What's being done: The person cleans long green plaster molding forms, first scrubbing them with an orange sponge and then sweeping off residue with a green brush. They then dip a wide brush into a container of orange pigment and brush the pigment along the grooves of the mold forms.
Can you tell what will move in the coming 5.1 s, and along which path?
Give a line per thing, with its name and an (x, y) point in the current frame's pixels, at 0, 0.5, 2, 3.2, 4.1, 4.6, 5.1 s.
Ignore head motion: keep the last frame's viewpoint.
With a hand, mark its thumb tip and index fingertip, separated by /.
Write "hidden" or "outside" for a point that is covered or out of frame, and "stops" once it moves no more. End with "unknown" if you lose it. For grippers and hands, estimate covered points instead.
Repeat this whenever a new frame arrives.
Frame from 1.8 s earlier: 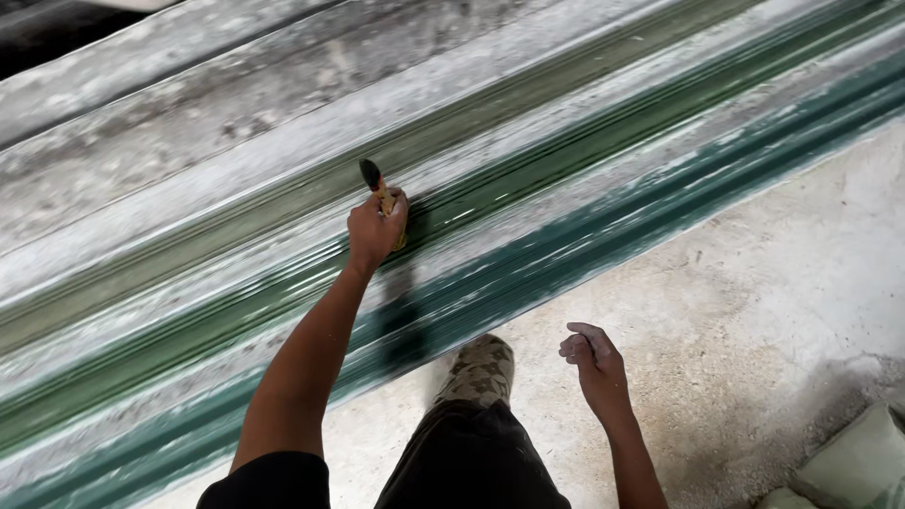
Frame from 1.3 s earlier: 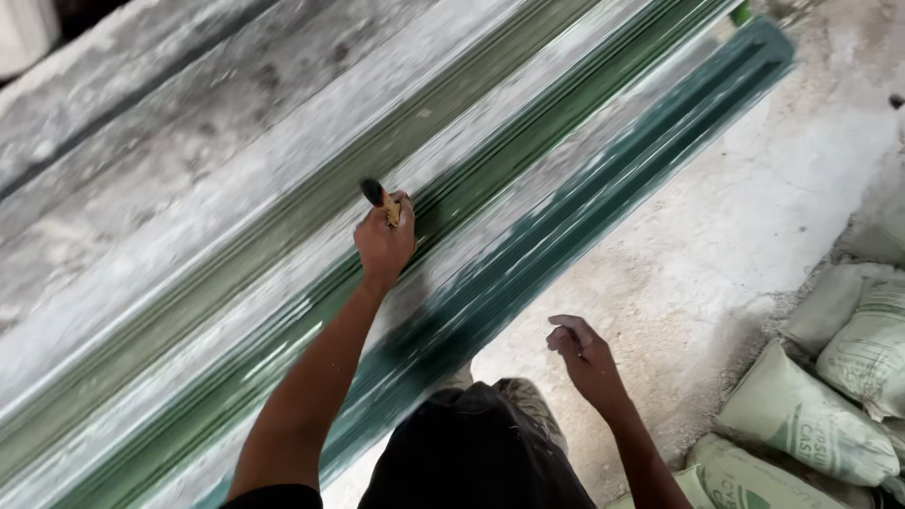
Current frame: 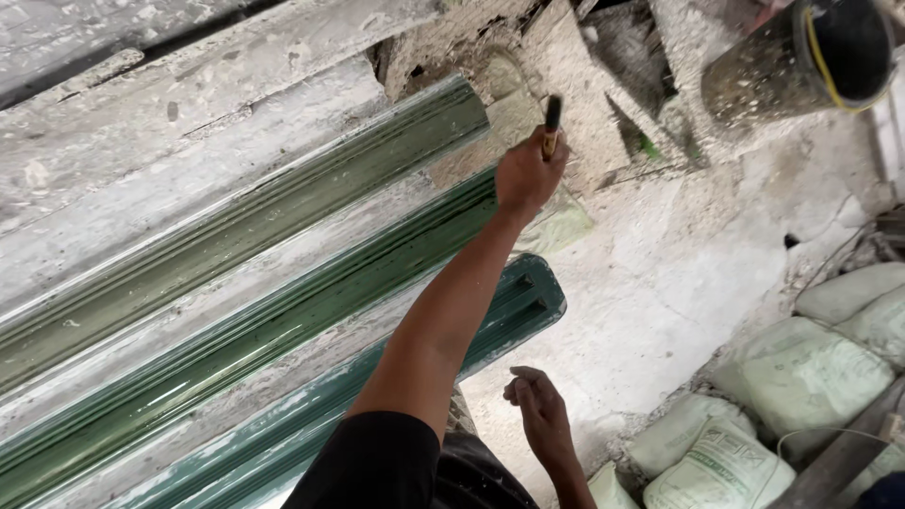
wide paintbrush with black-tipped yellow handle: (549, 141) (372, 262) outside outside outside outside outside
left hand: (566, 147)/(558, 133) (382, 268)/(370, 240) outside outside outside outside outside
right hand: (520, 380)/(512, 371) (455, 346)/(447, 337) outside outside outside outside outside

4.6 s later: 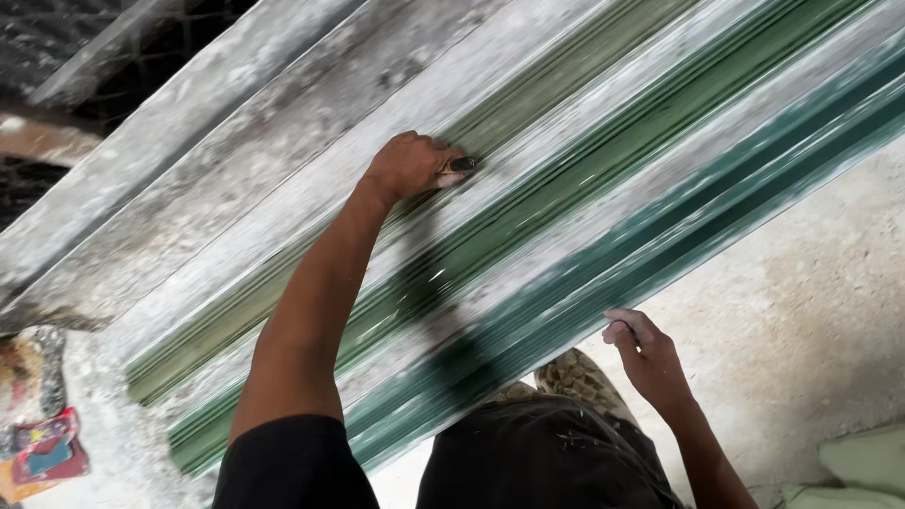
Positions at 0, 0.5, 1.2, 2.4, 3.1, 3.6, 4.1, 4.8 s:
wide paintbrush with black-tipped yellow handle: (447, 167) (612, 42) outside outside outside outside outside (425, 133)
left hand: (454, 177)/(458, 159) (625, 54)/(626, 27) outside outside outside outside outside (436, 144)/(424, 119)
right hand: (618, 328)/(611, 314) (817, 249)/(800, 240) outside outside outside outside (904, 68)/(890, 60) (645, 286)/(634, 276)

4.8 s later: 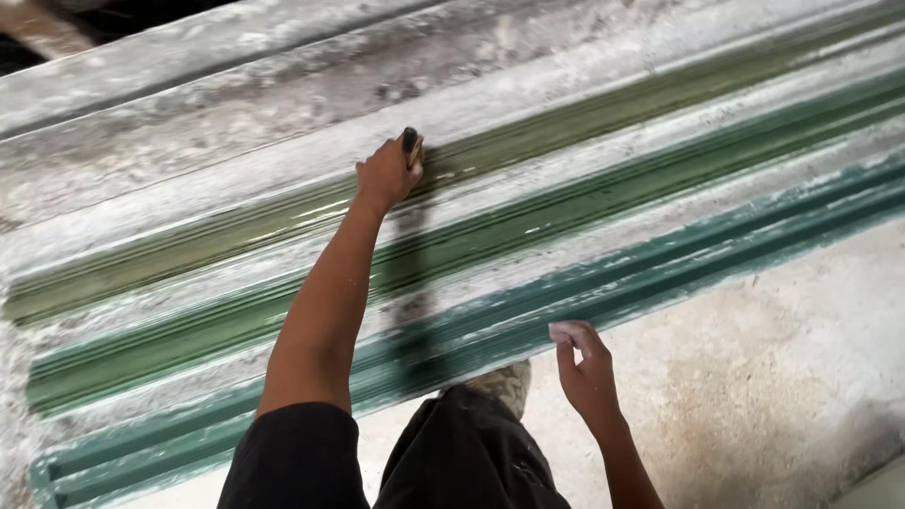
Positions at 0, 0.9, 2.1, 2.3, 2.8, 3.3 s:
wide paintbrush with black-tipped yellow handle: (413, 153) (69, 269) (320, 175) (381, 151) (537, 99) (688, 60)
left hand: (420, 165)/(416, 141) (78, 284)/(72, 257) (336, 180)/(332, 172) (398, 155)/(392, 143) (557, 99)/(546, 92) (709, 58)/(695, 51)
right hand: (562, 334)/(556, 325) (284, 355)/(283, 349) (489, 373)/(485, 363) (572, 370)/(566, 361) (731, 303)/(719, 297) outside

